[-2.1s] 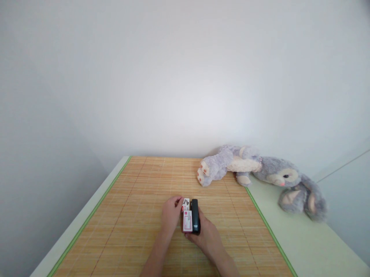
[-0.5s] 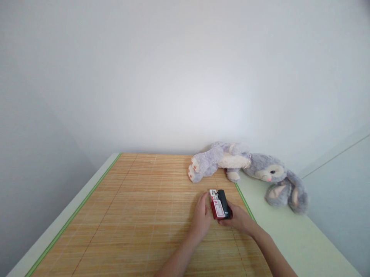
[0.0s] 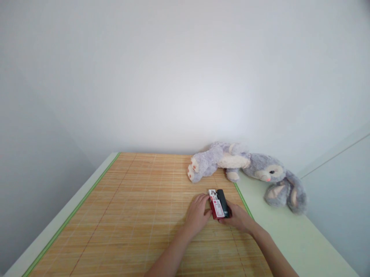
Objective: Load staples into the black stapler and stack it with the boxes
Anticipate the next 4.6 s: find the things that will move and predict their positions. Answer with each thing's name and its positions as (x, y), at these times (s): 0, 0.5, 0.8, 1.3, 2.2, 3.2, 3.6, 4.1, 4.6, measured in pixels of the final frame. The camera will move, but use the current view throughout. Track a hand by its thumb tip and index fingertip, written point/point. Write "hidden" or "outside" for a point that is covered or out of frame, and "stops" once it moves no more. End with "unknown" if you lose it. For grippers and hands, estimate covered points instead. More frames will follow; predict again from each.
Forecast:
left hand: (212, 213)/(214, 197) (169, 223)/(169, 202) (171, 223)/(168, 203) (171, 224)/(167, 204) (170, 224)/(168, 204) (169, 223)/(166, 205) (172, 224)/(170, 205) (173, 224)/(171, 205) unknown
right hand: (223, 221)/(219, 204) (181, 233)/(185, 212) (179, 225)/(186, 207) stops

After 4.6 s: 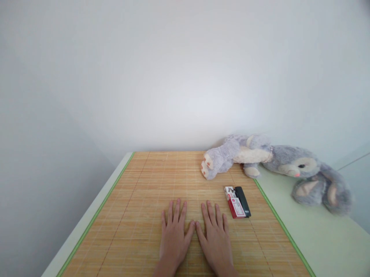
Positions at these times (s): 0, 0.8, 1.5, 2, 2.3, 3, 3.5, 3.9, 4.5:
black stapler: (243, 202) (243, 202) (243, 202) (243, 202) (233, 202) (207, 209) (211, 209) (211, 209) (214, 209)
small white box with black picture: (230, 192) (230, 192) (230, 192) (230, 192) (223, 193) (186, 200) (182, 197) stops
red and white sliding staple box: hidden hidden hidden hidden hidden hidden (184, 215) (184, 215) (195, 226)
white box with red border: (238, 207) (238, 207) (238, 207) (238, 207) (228, 206) (187, 211) (171, 200) (168, 195) (168, 195)
white box with red border: hidden hidden hidden hidden hidden (189, 220) (179, 221) (171, 222) (163, 212)

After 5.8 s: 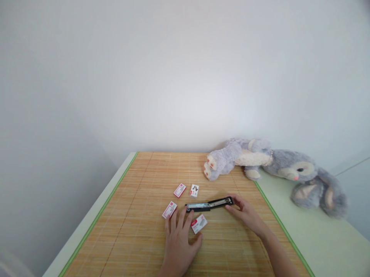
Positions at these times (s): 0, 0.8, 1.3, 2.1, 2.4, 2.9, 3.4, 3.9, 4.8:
black stapler: (209, 205) (209, 205) (209, 205) (209, 205) (209, 205) (209, 205) (209, 205) (209, 205) (196, 204)
left hand: (196, 234)/(195, 211) (195, 234)/(195, 221) (193, 234)/(191, 215) (190, 232)/(191, 221) (188, 231)/(192, 221) (188, 231)/(191, 220) (191, 231)/(193, 219) (198, 230)/(196, 209) (198, 230)/(197, 217)
right hand: (228, 207)/(227, 200) (209, 228)/(208, 216) (206, 215)/(203, 206) (197, 223)/(195, 224) (197, 225)/(193, 227) (197, 222)/(194, 222) (203, 230)/(201, 223) (224, 208)/(221, 191) (196, 209)/(196, 206)

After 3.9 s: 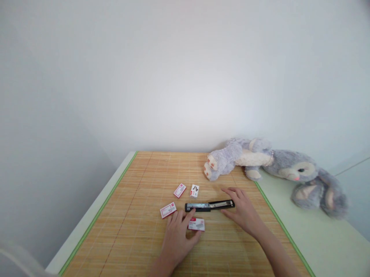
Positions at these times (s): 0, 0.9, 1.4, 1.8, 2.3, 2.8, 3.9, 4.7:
black stapler: (209, 206) (196, 205) (208, 205) (203, 200) (191, 200) (191, 220) (157, 220) (153, 215)
small white box with black picture: (194, 191) (194, 191) (194, 191) (193, 193) (185, 197) (163, 205) (154, 207) (149, 202)
red and white sliding staple box: (197, 224) (197, 224) (173, 219) (176, 208) (180, 212) (160, 221) hidden hidden
white box with red border: (180, 190) (180, 190) (180, 190) (180, 190) (178, 192) (156, 203) (146, 205) (142, 200)
white box with red border: (168, 209) (168, 209) (169, 210) (174, 203) (172, 205) hidden hidden hidden
left hand: (198, 232)/(196, 210) (199, 232)/(197, 218) (171, 222)/(170, 218) (178, 209)/(177, 192) (179, 213)/(183, 196) (163, 222)/(162, 205) (148, 223)/(152, 207) (149, 219)/(146, 203)
right hand: (224, 209)/(222, 192) (196, 210)/(196, 207) (209, 209)/(209, 205) (199, 203)/(192, 186) (188, 203)/(182, 190) (189, 216)/(191, 207) (156, 242)/(159, 217) (153, 236)/(157, 213)

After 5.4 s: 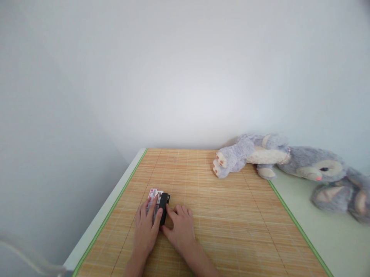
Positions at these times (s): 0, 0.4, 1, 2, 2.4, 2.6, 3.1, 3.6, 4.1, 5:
left hand: (159, 211)/(156, 197) (159, 211)/(155, 197) (187, 227)/(188, 209) (201, 219)/(198, 200) (200, 219)/(197, 200) unknown
right hand: (164, 227)/(167, 206) (164, 227)/(167, 206) (204, 221)/(205, 203) unknown

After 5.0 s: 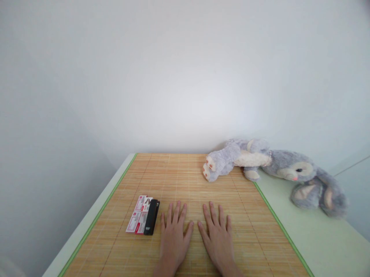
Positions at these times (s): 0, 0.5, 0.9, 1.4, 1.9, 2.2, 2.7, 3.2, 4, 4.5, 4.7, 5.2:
black stapler: (151, 217) (151, 217) (151, 217) (151, 217) (159, 207) (185, 199) (186, 199) (201, 199) stops
red and white sliding staple box: (141, 222) (141, 222) (141, 222) (141, 222) (141, 222) (141, 222) (141, 222) (141, 222) (181, 229) (200, 228) (199, 227) (193, 225)
left hand: (188, 223)/(187, 205) (188, 222)/(187, 205) (189, 222)/(187, 204) (191, 246)/(192, 224) (188, 244)/(190, 223) (189, 241)/(189, 220) (192, 222)/(188, 205) (191, 221)/(187, 202) (176, 240)/(184, 233) (192, 237)/(193, 216) (188, 233)/(190, 223) (186, 232)/(189, 221)

